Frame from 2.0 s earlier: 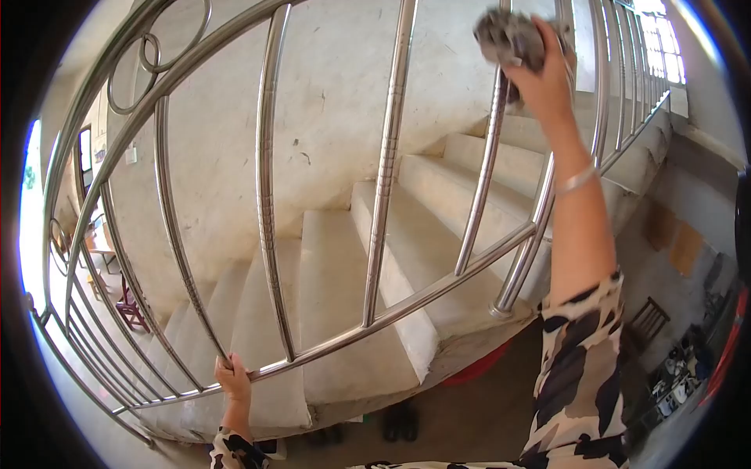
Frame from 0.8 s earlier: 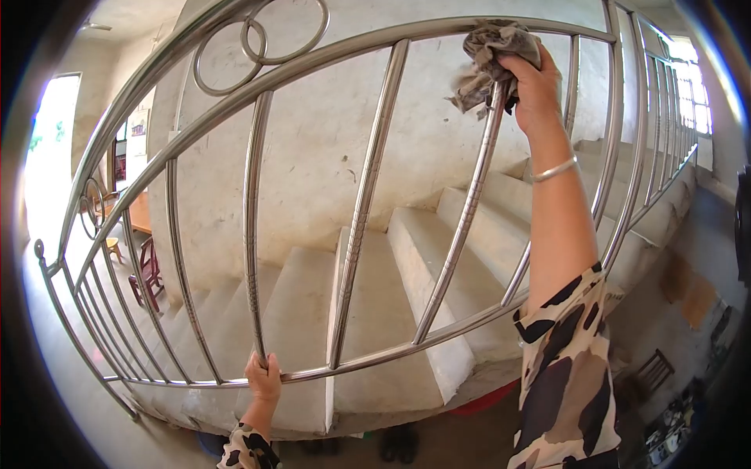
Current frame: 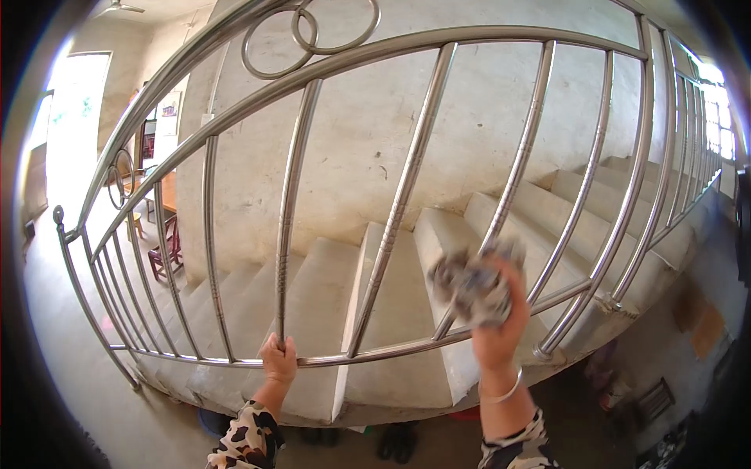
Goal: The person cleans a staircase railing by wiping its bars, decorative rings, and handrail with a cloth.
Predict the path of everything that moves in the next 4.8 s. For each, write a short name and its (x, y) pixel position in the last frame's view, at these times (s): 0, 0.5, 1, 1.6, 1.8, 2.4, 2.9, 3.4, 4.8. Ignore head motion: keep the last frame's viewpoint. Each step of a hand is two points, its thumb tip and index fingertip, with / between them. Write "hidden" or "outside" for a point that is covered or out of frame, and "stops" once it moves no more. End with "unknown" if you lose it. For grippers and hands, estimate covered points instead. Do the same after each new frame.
gray cleaning cloth: (475, 285) (397, 136) (347, 343) (299, 115) (260, 253) (287, 129) (269, 343) (404, 101) (349, 353)
left hand: (289, 339)/(284, 348) (290, 339)/(283, 349) (292, 340)/(284, 350) (292, 340)/(284, 349) (291, 342)/(283, 350) (290, 339)/(285, 345) (300, 344)/(295, 332) (292, 340)/(285, 347) (292, 339)/(285, 347)
right hand: (468, 297)/(493, 262) (405, 148)/(428, 111) (357, 347)/(354, 325) (307, 129)/(317, 89) (280, 268)/(272, 233) (302, 140)/(313, 96) (289, 345)/(273, 322) (432, 111)/(436, 63) (366, 360)/(356, 334)

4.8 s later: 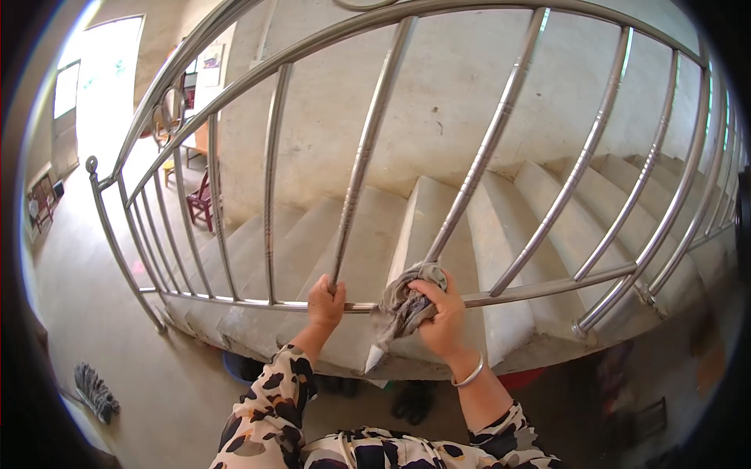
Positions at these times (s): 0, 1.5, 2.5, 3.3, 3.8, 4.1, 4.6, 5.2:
gray cleaning cloth: (408, 300) (508, 248) (321, 301) (270, 119) (269, 306) (265, 207) (268, 207) (226, 249)
left hand: (341, 283)/(332, 291) (340, 282)/(330, 291) (332, 319)/(322, 291) (289, 131)/(281, 109) (279, 302)/(270, 291) (257, 204)/(258, 187) (267, 203)/(262, 182) (220, 243)/(216, 235)
right hand: (424, 309)/(420, 280) (496, 239)/(521, 214) (333, 321)/(320, 288) (448, 183)/(457, 171) (451, 185)/(460, 173) (452, 185)/(460, 175) (454, 183)/(458, 176) (453, 190)/(462, 173)

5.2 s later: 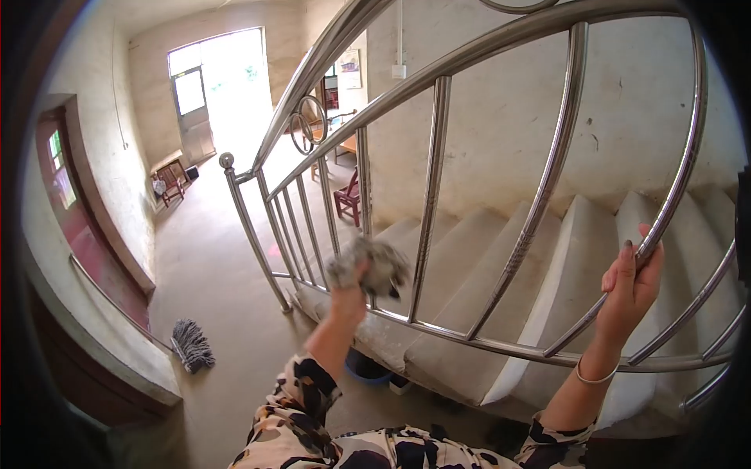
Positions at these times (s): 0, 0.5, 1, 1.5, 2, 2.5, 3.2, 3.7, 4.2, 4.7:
gray cleaning cloth: (371, 267) (366, 191) (373, 303) (362, 196) (369, 305) (323, 179) (349, 287) (333, 187) (339, 276) (371, 194)
left hand: (365, 262)/(361, 251) (365, 186)/(357, 175) (376, 295)/(370, 291) (373, 198)/(351, 178) (361, 289)/(367, 290) (330, 177)/(312, 167) (351, 277)/(351, 278) (335, 183)/(326, 176) (348, 264)/(348, 266) (382, 196)/(372, 177)
right hand: (630, 248)/(640, 226) (633, 246)/(643, 225) (636, 245)/(646, 227) (640, 249)/(650, 230) stops

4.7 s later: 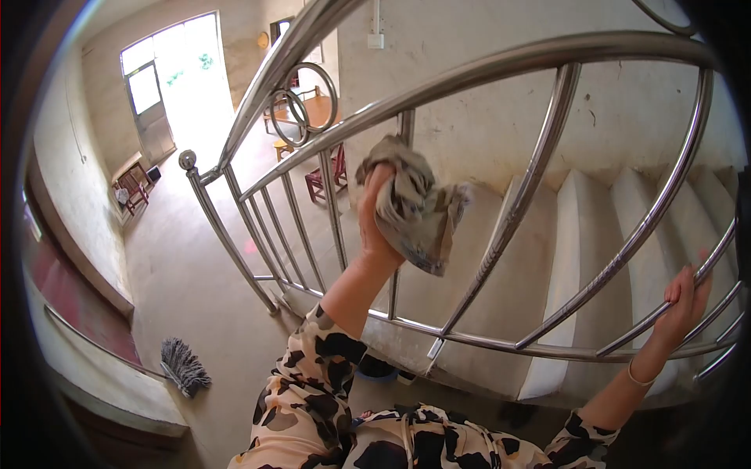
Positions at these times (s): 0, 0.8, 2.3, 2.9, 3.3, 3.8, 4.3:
gray cleaning cloth: (413, 206) (386, 324) (345, 243) (348, 298) (345, 229) (359, 318) (286, 208)
left hand: (431, 210)/(411, 181) (395, 325)/(392, 314) (350, 239)/(349, 228) (348, 287)/(357, 282) (325, 218)/(339, 210) (349, 301)/(356, 296) (299, 214)/(292, 198)
right hand: (691, 269)/(699, 249) (689, 270)/(699, 247) (691, 270)/(700, 253) (695, 270)/(701, 257) (682, 269)/(690, 259) (695, 274)/(703, 260) (686, 276)/(695, 268)

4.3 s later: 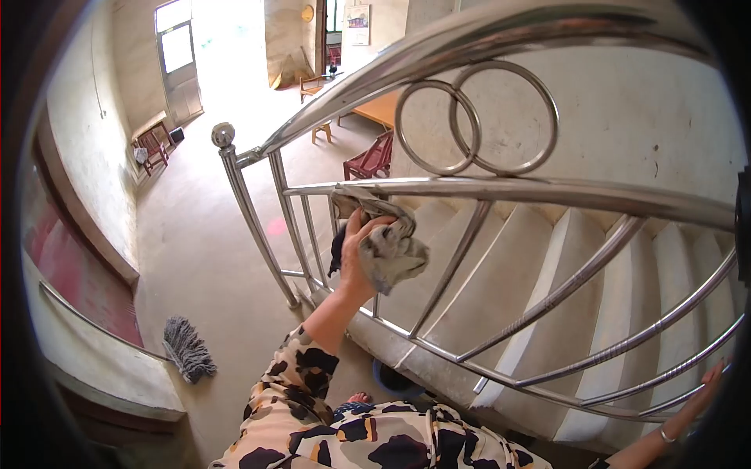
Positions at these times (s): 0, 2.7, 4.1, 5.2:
gray cleaning cloth: (383, 240) (339, 290) (289, 174) (292, 192)
left hand: (400, 252)/(393, 229) (337, 279)/(338, 277) (312, 182)/(315, 180) (285, 178)/(290, 176)

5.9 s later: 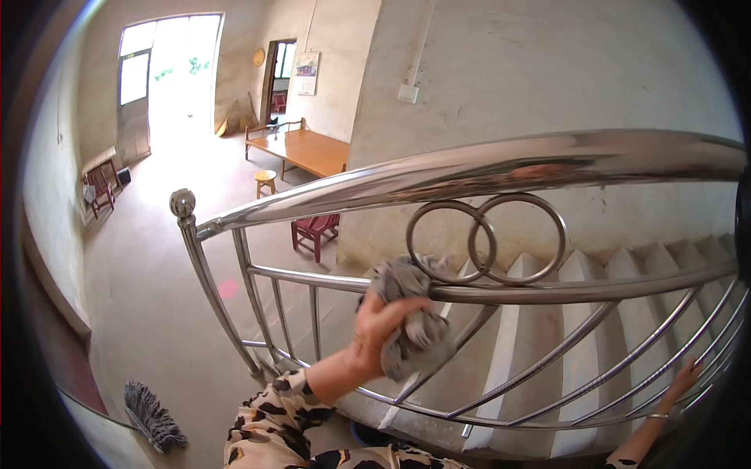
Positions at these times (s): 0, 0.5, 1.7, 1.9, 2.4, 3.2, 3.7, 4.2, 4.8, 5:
gray cleaning cloth: (410, 317) (469, 285) (518, 288) (543, 284) (508, 298) (539, 262) (507, 277) (489, 312) (433, 308) (466, 190)
left hand: (428, 330)/(424, 301) (489, 288)/(482, 251) (534, 282)/(542, 246) (551, 289)/(570, 255) (504, 314)/(536, 292) (557, 296)/(578, 249) (518, 294)/(552, 260) (496, 334)/(531, 305) (452, 318)/(471, 278) (507, 193)/(504, 124)

